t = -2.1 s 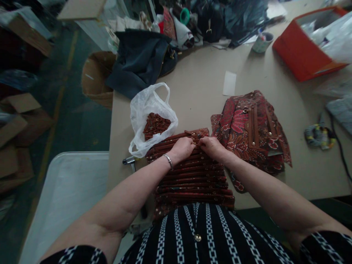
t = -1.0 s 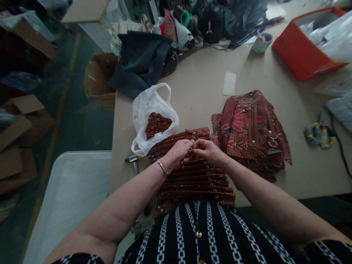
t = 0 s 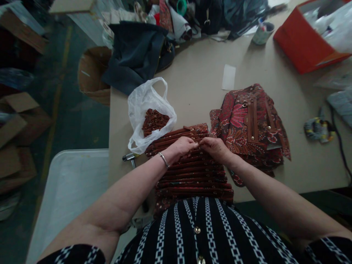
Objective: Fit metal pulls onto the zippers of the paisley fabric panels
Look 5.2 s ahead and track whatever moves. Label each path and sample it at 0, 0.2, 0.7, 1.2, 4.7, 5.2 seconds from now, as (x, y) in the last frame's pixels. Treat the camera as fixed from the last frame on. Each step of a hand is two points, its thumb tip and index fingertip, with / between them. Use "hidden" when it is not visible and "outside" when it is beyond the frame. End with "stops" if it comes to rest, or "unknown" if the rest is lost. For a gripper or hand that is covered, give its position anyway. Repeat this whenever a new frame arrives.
left hand: (200, 144)/(196, 150) (199, 147)/(194, 150) (195, 147)/(193, 151) (186, 133)/(184, 144) unknown
right hand: (202, 146)/(200, 146) (203, 145)/(200, 147) (204, 146)/(200, 147) (188, 151)/(181, 145) unknown

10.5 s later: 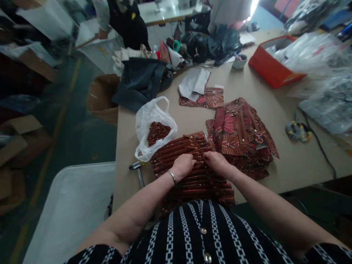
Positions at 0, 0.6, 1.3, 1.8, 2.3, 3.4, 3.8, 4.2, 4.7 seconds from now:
left hand: (196, 161)/(192, 164) (193, 152)/(197, 160) (206, 168)/(202, 171) (205, 170)/(203, 172) (203, 171)/(202, 173) (196, 153)/(203, 163) (202, 159)/(202, 168) (209, 175)/(208, 181) (208, 177)/(205, 181)
right hand: (207, 160)/(205, 162) (192, 171)/(190, 169) (209, 166)/(207, 167) (213, 170)/(210, 172) (211, 169)/(210, 171) (194, 177)/(189, 174) (206, 170)/(205, 171) (213, 176)/(210, 177) (215, 176)/(212, 177)

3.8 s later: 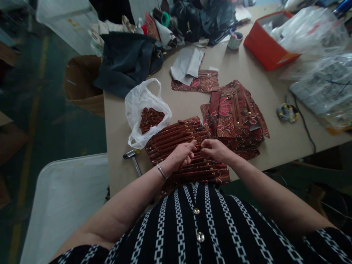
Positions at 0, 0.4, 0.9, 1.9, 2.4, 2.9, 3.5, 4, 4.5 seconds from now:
left hand: (197, 141)/(197, 151) (205, 157)/(203, 162) (203, 159)/(200, 163) (200, 159)/(197, 162) (199, 142)/(197, 153) (186, 138)/(193, 147) (207, 150)/(205, 159) (207, 162)/(204, 166) (205, 164)/(204, 167)
right hand: (201, 152)/(201, 153) (208, 157)/(205, 159) (209, 158)/(206, 159) (208, 158)/(207, 159) (202, 160)/(199, 161) (190, 166)/(186, 163) (208, 155)/(205, 155) (211, 162)/(208, 164) (211, 163)/(208, 162)

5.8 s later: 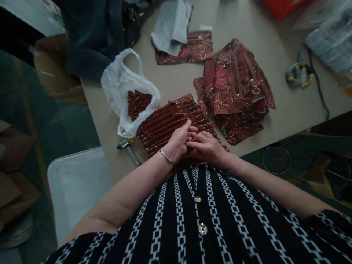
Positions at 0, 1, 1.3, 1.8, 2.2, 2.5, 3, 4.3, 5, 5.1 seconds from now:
left hand: (188, 117)/(194, 129) (210, 148)/(204, 149) (207, 149)/(205, 151) (205, 149)/(202, 150) (206, 140)/(201, 144) (191, 119)/(197, 129) (196, 117)/(206, 133) (209, 152)/(206, 155) (191, 143)/(186, 146) (176, 128)/(175, 135)
right hand: (191, 151)/(186, 147) (211, 144)/(209, 145) (215, 148)/(211, 149) (213, 147)/(211, 148) (210, 144)/(207, 146) (193, 152)/(189, 149) (193, 144)/(192, 143) (215, 153)/(212, 155) (212, 155)/(214, 158) (213, 155)/(214, 158)

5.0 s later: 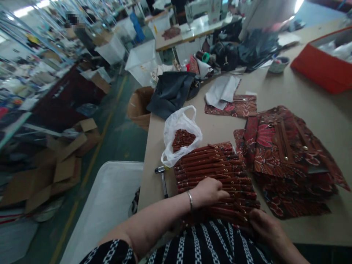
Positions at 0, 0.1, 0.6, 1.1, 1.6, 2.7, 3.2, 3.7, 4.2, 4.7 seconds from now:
small mallet with black handle: (164, 186) (164, 186) (166, 194) (146, 190) (243, 160) (240, 159) (239, 169) (248, 174) (256, 178) (258, 177)
left hand: (227, 193)/(219, 194) (214, 172)/(211, 177) (163, 168)/(161, 172) (152, 174)/(148, 179) (225, 151)/(222, 144) (217, 164)/(213, 151) unknown
right hand: (250, 219)/(252, 224) (250, 219)/(252, 224) (251, 215)/(251, 217) (216, 195)/(214, 196) (240, 173)/(236, 169) (245, 173)/(241, 160) (249, 182)/(243, 169) (255, 190)/(251, 176) (260, 197)/(255, 182) (265, 200)/(261, 185)

